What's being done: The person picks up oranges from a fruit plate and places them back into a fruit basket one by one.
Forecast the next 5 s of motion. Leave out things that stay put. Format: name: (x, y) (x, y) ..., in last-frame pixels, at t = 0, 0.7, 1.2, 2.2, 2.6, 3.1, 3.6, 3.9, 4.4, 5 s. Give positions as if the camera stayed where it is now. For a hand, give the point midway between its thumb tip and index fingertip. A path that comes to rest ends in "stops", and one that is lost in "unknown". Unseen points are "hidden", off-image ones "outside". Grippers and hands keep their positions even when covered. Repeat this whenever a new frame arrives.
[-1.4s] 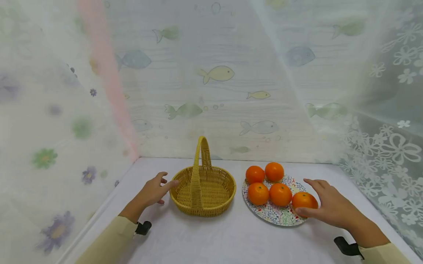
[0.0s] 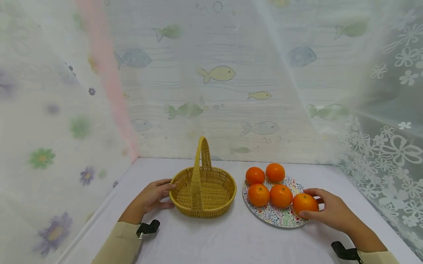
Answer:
orange: (305, 205) (307, 202) (300, 193) (268, 178) (253, 175) (237, 174) (223, 183) (219, 187) (215, 193) (212, 197)
right hand: (299, 202) (301, 199) (296, 190) (264, 175) (250, 173) (233, 171) (220, 180) (215, 186) (211, 192) (208, 195)

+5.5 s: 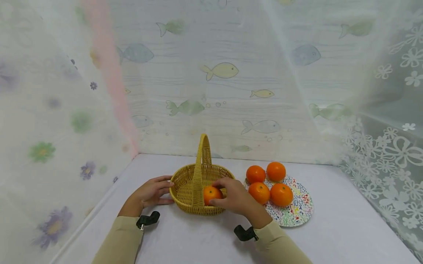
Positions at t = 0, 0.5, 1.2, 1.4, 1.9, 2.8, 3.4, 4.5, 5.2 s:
right hand: (209, 194) (213, 190) (228, 179) (233, 177) (243, 178) (254, 186) (254, 192) (254, 190) (254, 186)

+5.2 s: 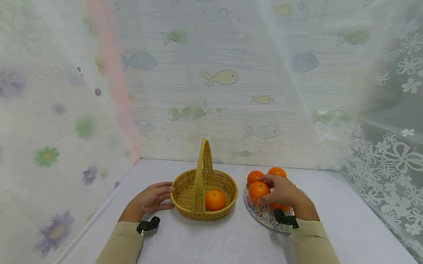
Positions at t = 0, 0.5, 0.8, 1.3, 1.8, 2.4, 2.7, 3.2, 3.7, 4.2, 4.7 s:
orange: (258, 193) (258, 190) (255, 187) (250, 183) (246, 181) (236, 183) (231, 184) (228, 186) (227, 188) (223, 192) (218, 196)
right hand: (255, 191) (254, 189) (251, 185) (247, 181) (242, 179) (232, 180) (229, 182) (226, 185) (224, 187) (220, 190) (215, 194)

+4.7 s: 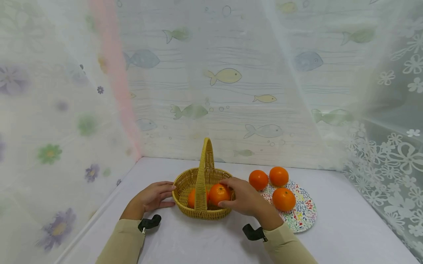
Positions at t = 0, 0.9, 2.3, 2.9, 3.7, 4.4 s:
orange: (220, 195) (212, 196) (209, 200) stops
right hand: (216, 193) (207, 194) (206, 200) (206, 199) (211, 196) (222, 191)

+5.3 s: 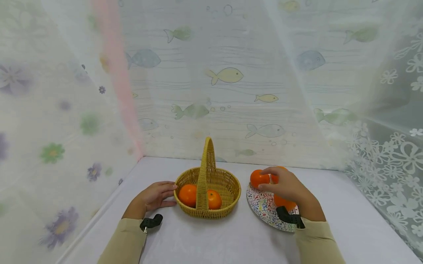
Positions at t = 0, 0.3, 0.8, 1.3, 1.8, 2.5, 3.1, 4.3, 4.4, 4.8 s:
orange: (285, 201) (285, 201) (285, 201) (285, 199) (284, 198) (280, 190) (273, 179) (254, 178) (253, 178) (248, 176)
right hand: (257, 180) (266, 182) (273, 190) (277, 195) (278, 196) (274, 186) (269, 174) (250, 174) (249, 174) (245, 173)

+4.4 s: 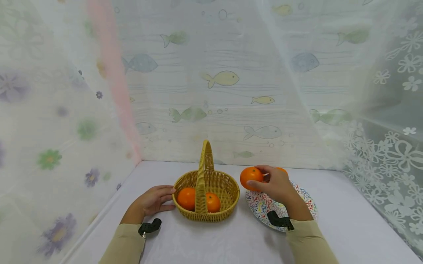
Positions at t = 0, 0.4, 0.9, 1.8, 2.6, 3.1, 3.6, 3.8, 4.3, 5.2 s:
orange: (251, 179) (246, 177) (239, 181) (230, 186) (227, 191) (225, 194) (223, 197) (221, 199) (220, 201) (218, 202)
right hand: (248, 175) (243, 175) (236, 180) (227, 185) (223, 189) (221, 192) (220, 196) (219, 198) stops

